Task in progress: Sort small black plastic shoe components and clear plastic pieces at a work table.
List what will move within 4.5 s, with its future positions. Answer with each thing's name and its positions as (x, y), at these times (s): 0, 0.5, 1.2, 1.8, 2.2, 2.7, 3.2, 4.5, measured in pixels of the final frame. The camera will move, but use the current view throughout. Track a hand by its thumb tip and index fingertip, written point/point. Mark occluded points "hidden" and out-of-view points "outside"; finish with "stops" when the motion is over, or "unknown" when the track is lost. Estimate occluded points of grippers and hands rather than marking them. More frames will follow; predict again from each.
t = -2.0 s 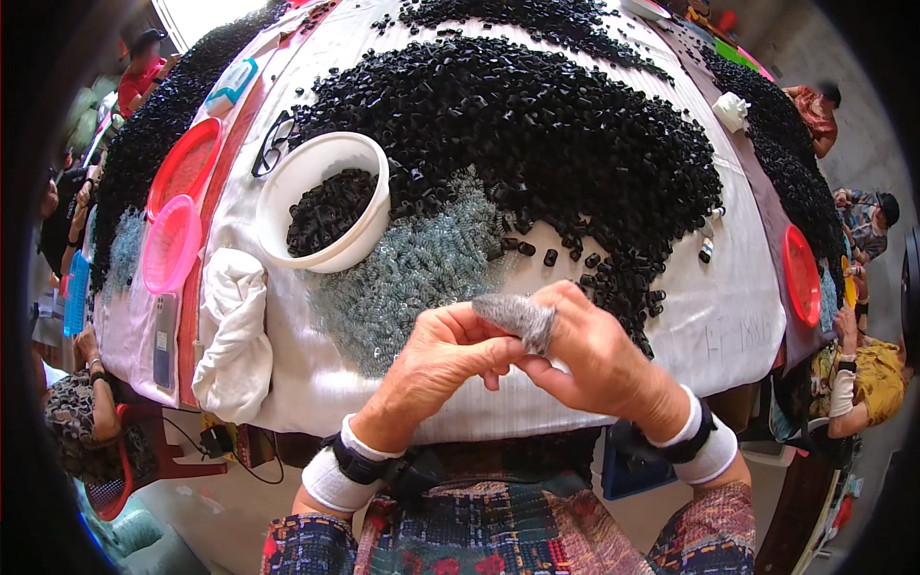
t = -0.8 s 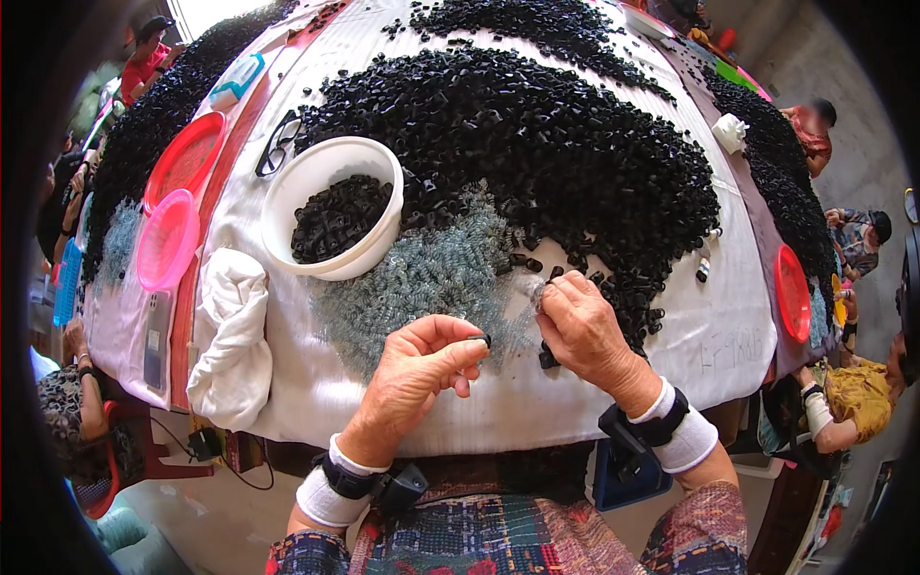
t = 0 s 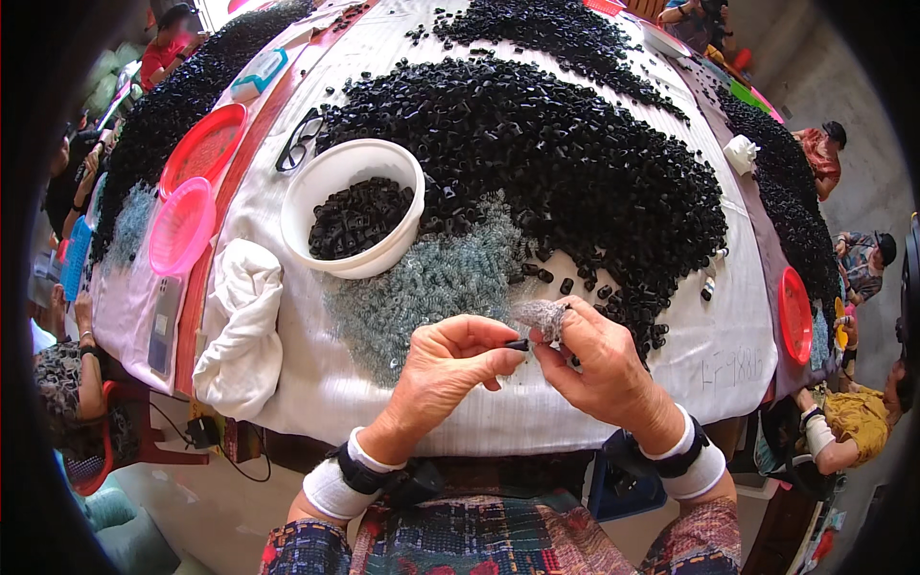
left hand: (516, 354)/(516, 337) (529, 360)/(530, 342) (497, 360)/(499, 342) (498, 347)/(499, 333) (514, 350)/(517, 337) (512, 343)/(514, 333) (512, 341)/(507, 328) (535, 361)/(529, 351)
right hand: (546, 348)/(537, 320) (552, 354)/(546, 325) (601, 322)/(604, 317) (576, 312)/(571, 286) (544, 348)/(538, 311) (538, 350)/(536, 328) (536, 340)/(547, 311) (544, 346)/(553, 331)

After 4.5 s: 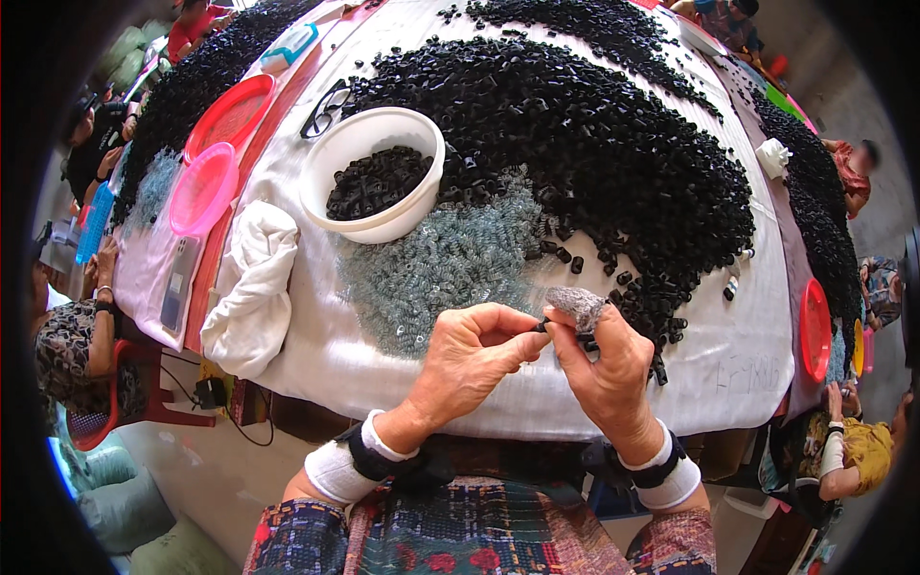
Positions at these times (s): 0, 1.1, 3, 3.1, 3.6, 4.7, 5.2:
left hand: (544, 340)/(539, 329) (528, 333)/(534, 338) (522, 323)/(531, 335) (468, 242)/(491, 262) (349, 170)/(384, 167) (462, 265)/(477, 265) (457, 275)/(467, 275)
right hand: (555, 325)/(565, 309) (519, 358)/(539, 322) (537, 358)/(558, 324) (587, 338)/(604, 309) (613, 328)/(636, 281) (602, 288)/(600, 269) (548, 295)/(538, 271)

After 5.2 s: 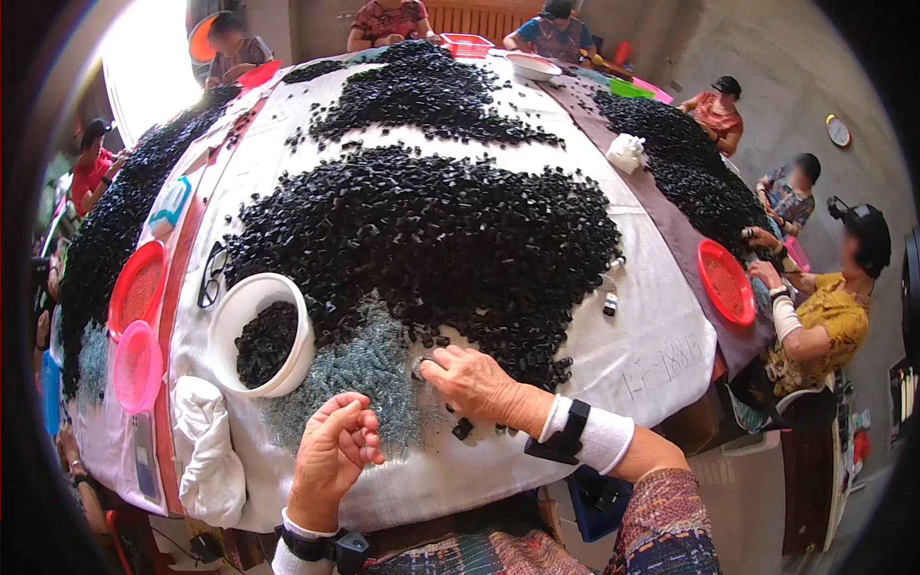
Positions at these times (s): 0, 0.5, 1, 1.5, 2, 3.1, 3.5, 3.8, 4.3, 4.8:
left hand: (351, 401)/(360, 398) (355, 395)/(368, 382) (374, 396)/(380, 360) (366, 397)/(386, 382) (356, 404)/(371, 387) (342, 404)/(353, 395) (354, 409)/(367, 401) (352, 410)/(364, 402) (367, 409)/(381, 403) (424, 427)/(426, 417)
right hand: (441, 384)/(425, 368) (441, 388)/(419, 362) (440, 307)/(432, 247) (448, 300)/(438, 233) (446, 334)/(437, 258) (472, 390)/(452, 355) (476, 404)/(466, 393) (474, 396)/(458, 386) (486, 425)/(462, 403) (463, 432)/(447, 407)

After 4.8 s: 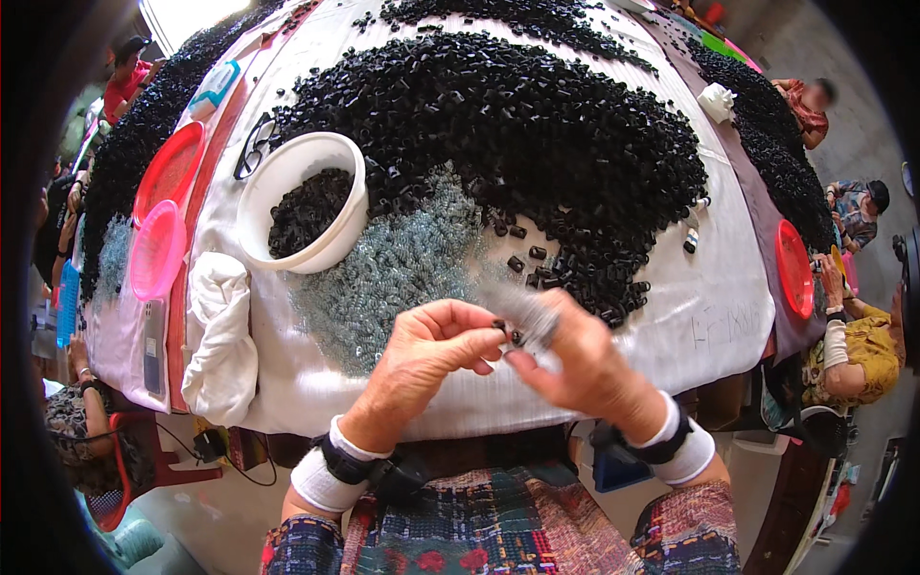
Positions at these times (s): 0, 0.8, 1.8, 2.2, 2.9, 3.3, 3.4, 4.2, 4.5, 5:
small black plastic piece: (499, 326) (457, 321) (497, 338) (500, 334) (484, 325) (469, 322) (467, 324) (460, 327) (457, 322) (468, 310)
left hand: (487, 329)/(488, 318) (447, 327)/(460, 308) (495, 351)/(495, 329) (497, 347)/(499, 328) (481, 337)/(485, 317) (462, 333)/(468, 316) (459, 333)/(466, 318) (454, 340)/(460, 321) (449, 335)/(455, 317) (460, 322)/(465, 304)
right hand: (528, 343)/(520, 309) (559, 309)/(551, 299) (527, 334)/(509, 299) (531, 328)/(518, 297) (578, 277)/(576, 246) (557, 238)/(547, 220) (543, 237)/(530, 220) (545, 254)/(532, 239) (551, 254)/(549, 244) (536, 268)/(531, 251)

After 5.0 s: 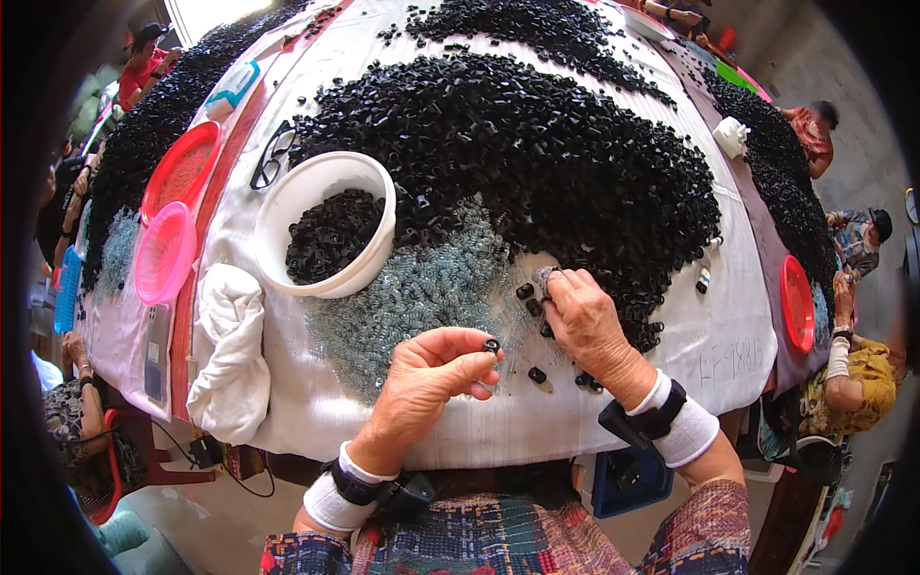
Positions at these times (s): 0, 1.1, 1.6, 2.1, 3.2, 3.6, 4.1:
small black plastic piece: (492, 346) (507, 351) (506, 348) (515, 354) (497, 364) (494, 349) (501, 353)
left hand: (484, 359)/(489, 340) (506, 361)/(505, 351) (498, 350)/(508, 347) (505, 358)/(514, 360) (499, 380)/(499, 364) (490, 362)/(492, 354) (491, 361)/(500, 354)
right hand: (555, 303)/(552, 287) (524, 354)/(531, 346) (502, 380)/(506, 330) (502, 382)/(514, 346) (511, 366)/(499, 346) (499, 365)/(491, 334) (487, 382)/(493, 337)

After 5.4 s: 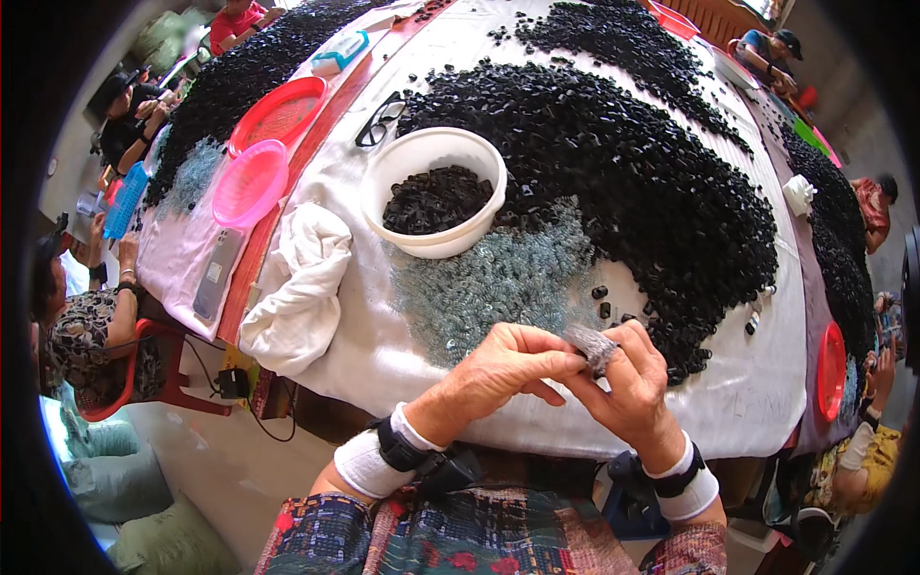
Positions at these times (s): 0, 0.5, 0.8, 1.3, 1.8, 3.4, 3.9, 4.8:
small black plastic piece: (586, 369) (449, 194) hidden hidden hidden hidden hidden hidden
small black plastic piece: hidden hidden hidden hidden hidden (549, 338) (601, 359) (599, 355)
left hand: (572, 355)/(582, 358) (436, 197)/(462, 199) (425, 195)/(451, 194) (575, 338)/(580, 335) (552, 331)/(560, 320) (541, 341)/(547, 330) (594, 372)/(598, 352) (592, 367)/(595, 348)
right hand: (568, 369)/(586, 349) (653, 313)/(655, 284) (613, 340)/(622, 318) (590, 368)/(598, 324) (631, 316)/(631, 298) (616, 319)/(620, 275) (626, 352)/(657, 282) (626, 360)/(641, 328)

